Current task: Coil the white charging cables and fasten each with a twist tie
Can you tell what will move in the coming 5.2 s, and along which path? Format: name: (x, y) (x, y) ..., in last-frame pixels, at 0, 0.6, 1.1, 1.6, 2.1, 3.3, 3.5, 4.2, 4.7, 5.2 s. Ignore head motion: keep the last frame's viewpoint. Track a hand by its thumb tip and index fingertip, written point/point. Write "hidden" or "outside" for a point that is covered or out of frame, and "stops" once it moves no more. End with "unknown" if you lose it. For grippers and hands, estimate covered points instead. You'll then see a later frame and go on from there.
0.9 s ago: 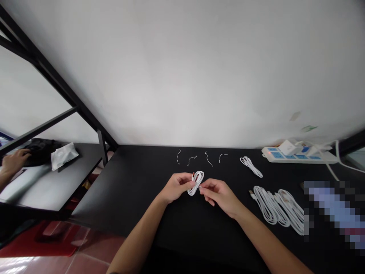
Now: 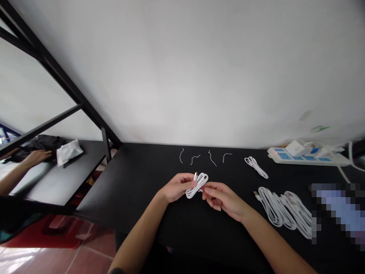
white charging cable: (197, 186) (198, 187) (196, 183) (197, 178) (198, 180) (198, 179) (198, 181) (201, 183) (196, 184) (193, 177)
white twist tie: (201, 189) (201, 190) (200, 187) (201, 185) (203, 187) (202, 185) (203, 186) (204, 194) (206, 185) (230, 166)
left hand: (198, 183)/(201, 182) (200, 187)/(203, 183) (200, 180)/(198, 178) (197, 178)/(195, 174) (199, 184)/(195, 177) (198, 180)/(198, 176) (199, 180)/(199, 178) (199, 181)/(202, 182) (192, 179)/(196, 179) (194, 172)/(198, 172)
right hand: (203, 189)/(201, 193) (203, 188)/(205, 195) (201, 193)/(204, 200) (203, 183)/(199, 192) (204, 188)/(205, 196) (204, 185)/(208, 194) (206, 187)/(213, 196) (203, 189)/(201, 193) (206, 184)/(205, 189) (240, 167)/(242, 174)

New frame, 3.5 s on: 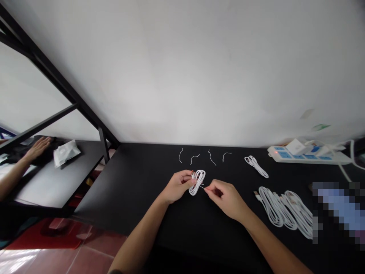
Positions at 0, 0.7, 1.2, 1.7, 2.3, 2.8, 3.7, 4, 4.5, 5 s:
white charging cable: (197, 183) (200, 186) (196, 186) (193, 179) (193, 181) (194, 182) (257, 200) stops
white charging cable: (257, 167) (257, 167) (257, 167) (257, 167) (257, 167) (248, 159) hidden (196, 161) (182, 159) (186, 161)
white twist tie: (202, 187) (204, 196) (205, 186) (230, 165) (234, 170) (241, 158) stops
left hand: (198, 181)/(199, 178) (199, 182)/(202, 182) (192, 180)/(195, 180) (194, 173)/(197, 173) (194, 175)/(198, 174) (197, 178)/(200, 175) (218, 169)/(223, 170) (198, 165)/(197, 164) (202, 170)/(199, 167) (206, 175)/(201, 172)
right hand: (205, 188)/(213, 197) (203, 190)/(201, 194) (206, 185)/(205, 190) (241, 167)/(242, 174) (239, 170)/(239, 175) (253, 164)/(257, 160) (220, 170)/(217, 164) (210, 171)/(212, 177) (226, 172)/(229, 178) (206, 178)/(205, 184)

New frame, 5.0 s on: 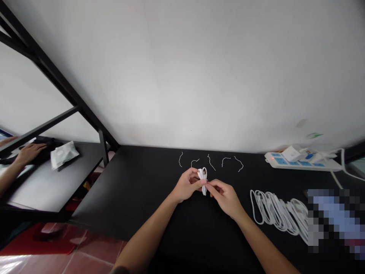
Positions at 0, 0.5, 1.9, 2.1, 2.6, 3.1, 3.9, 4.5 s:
left hand: (207, 181)/(202, 177) (201, 176)/(204, 174) (203, 183)/(207, 174) (203, 184)/(206, 175) (202, 180)/(203, 172) (203, 183)/(205, 177) (202, 179)/(202, 173) (203, 179)/(202, 174)
right hand: (207, 184)/(206, 190) (202, 182)/(202, 185) (206, 184)/(207, 191) (205, 185)/(208, 193) (204, 183)/(203, 187) (206, 183)/(209, 190) (205, 181)/(203, 182) (206, 180)/(205, 182)

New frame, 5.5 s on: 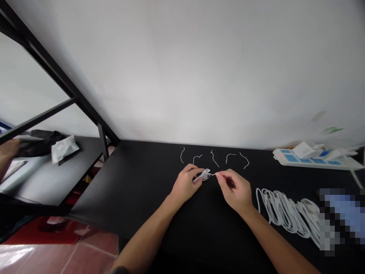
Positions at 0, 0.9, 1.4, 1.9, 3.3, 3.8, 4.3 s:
white charging cable: (202, 176) (203, 189) (226, 200) (260, 207) (260, 201) stops
white twist tie: (212, 174) (168, 150) (173, 151) (172, 151) (171, 155) stops
left hand: (202, 178)/(206, 170) (169, 154)/(170, 153) (172, 153)/(173, 151) (178, 158)/(179, 156) (191, 195)/(197, 180) stops
right hand: (219, 175)/(217, 177) (203, 184)/(199, 180) (224, 205)/(218, 195) (253, 219)/(245, 209) (217, 194)/(215, 181) stops

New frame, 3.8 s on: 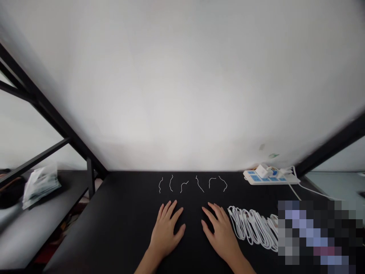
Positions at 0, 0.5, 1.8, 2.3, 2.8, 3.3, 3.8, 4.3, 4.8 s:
white charging cable: (236, 222) (236, 222) (236, 222) (236, 222) (236, 222) (236, 222) (236, 222) (227, 223) (206, 223)
left hand: (180, 224)/(183, 208) (180, 224)/(184, 208) (180, 223)/(183, 208) (180, 223)/(184, 208) (180, 223)/(183, 208) (180, 222)/(183, 208) (180, 222)/(183, 208) (180, 222)/(183, 208) (198, 221)/(196, 219)
right hand: (203, 220)/(203, 208) (203, 220)/(202, 208) (203, 219)/(202, 207) (203, 219)/(202, 208) (204, 219)/(202, 208) (204, 220)/(202, 208) (205, 221)/(202, 209) (202, 242)/(199, 229) (212, 224)/(211, 224)

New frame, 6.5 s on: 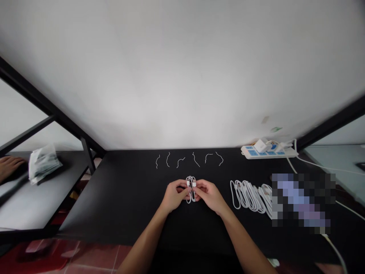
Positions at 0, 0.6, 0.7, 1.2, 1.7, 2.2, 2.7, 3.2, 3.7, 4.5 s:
white charging cable: (191, 190) (191, 189) (191, 189) (191, 189) (189, 187) (177, 188) (176, 188) stops
left hand: (194, 188)/(192, 185) (193, 189)/(192, 185) (193, 190)/(192, 187) (193, 191)/(193, 192) (178, 185)/(179, 181) (133, 185)/(131, 180) (136, 185)/(133, 180) (137, 184)/(134, 181) (136, 185)/(134, 182) (157, 184)/(158, 183)
right hand: (192, 187)/(192, 186) (192, 187)/(192, 185) (192, 188)/(193, 186) (192, 189)/(196, 191) (201, 183)/(201, 177) (218, 182)/(219, 177) (212, 184)/(213, 184) (211, 183)/(212, 184) (208, 184)/(209, 184) (189, 189)/(188, 185)

